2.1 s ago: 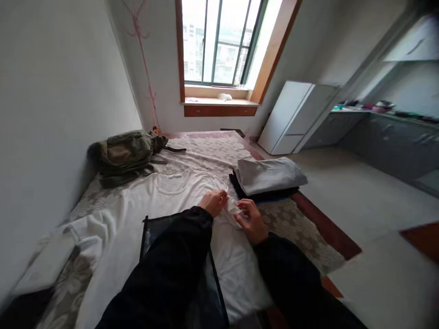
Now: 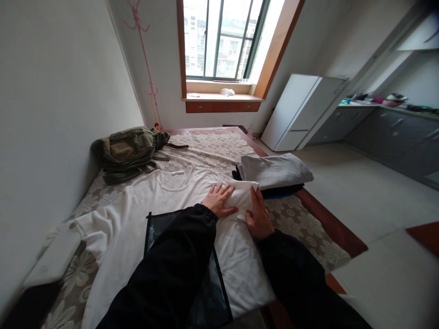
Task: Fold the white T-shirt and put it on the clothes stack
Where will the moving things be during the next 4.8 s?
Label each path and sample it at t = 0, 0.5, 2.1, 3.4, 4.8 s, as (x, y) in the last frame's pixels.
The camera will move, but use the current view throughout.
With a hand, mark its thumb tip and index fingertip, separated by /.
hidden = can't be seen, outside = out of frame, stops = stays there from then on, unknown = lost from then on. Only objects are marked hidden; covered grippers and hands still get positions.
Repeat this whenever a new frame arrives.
white T-shirt with dark print: (175, 216) (174, 216) (176, 218) (177, 242) (179, 241)
left hand: (238, 211)/(235, 189) (240, 215)/(235, 189) (222, 214)/(219, 191) (91, 237)/(82, 223) (111, 245)/(111, 225)
right hand: (249, 213)/(252, 187) (252, 214)/(249, 189) (223, 209)/(230, 194) (192, 232)/(186, 224) (192, 228)/(187, 219)

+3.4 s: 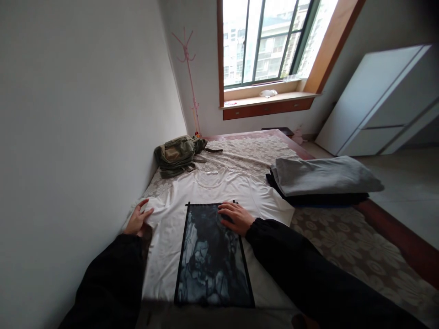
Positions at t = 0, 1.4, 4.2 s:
white T-shirt with dark print: (209, 228) (211, 229) (210, 254)
left hand: (155, 208)/(150, 200) (165, 218)/(165, 205) unknown
right hand: (222, 222)/(217, 215) (222, 219)/(218, 211) outside

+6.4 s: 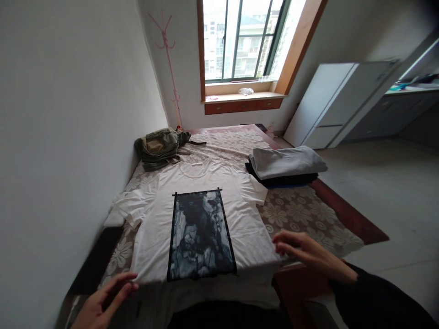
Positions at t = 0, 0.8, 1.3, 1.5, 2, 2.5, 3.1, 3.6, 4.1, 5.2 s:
white T-shirt with dark print: (200, 224) (199, 205) stops
left hand: (138, 278)/(142, 270) (259, 221)/(257, 204) (230, 181)/(223, 181) (233, 186)/(222, 174) (225, 180)/(221, 176) (225, 185)/(228, 179) (223, 187)/(228, 185) (241, 210)/(246, 199) (242, 206)/(242, 207) (230, 191)/(232, 189)
right hand: (278, 246)/(274, 244) (255, 179)/(260, 186) (235, 177)/(233, 180) (230, 190)/(232, 191) (237, 206)/(232, 195) (254, 210)/(244, 197) (236, 173)/(231, 172) (231, 170)/(230, 171) stops

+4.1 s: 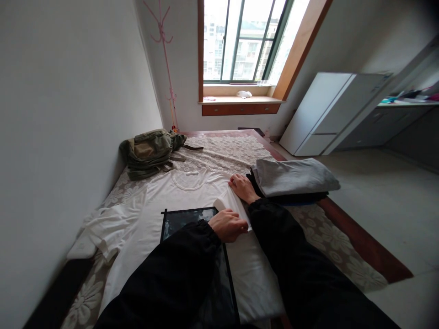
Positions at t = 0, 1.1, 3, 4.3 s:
white T-shirt with dark print: (191, 221) (189, 222) (193, 242) (183, 245)
left hand: (245, 231)/(245, 232) (230, 212)/(233, 210) (120, 235)/(112, 221) (133, 270)/(154, 253)
right hand: (229, 182)/(230, 183) (229, 183)/(230, 183) (219, 193)/(213, 187) (156, 195)/(148, 191)

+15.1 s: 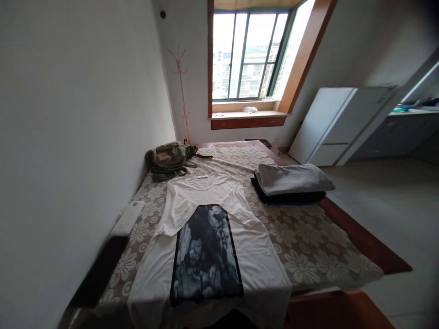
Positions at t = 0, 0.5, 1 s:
white T-shirt with dark print: (207, 239) (208, 232) (210, 224)

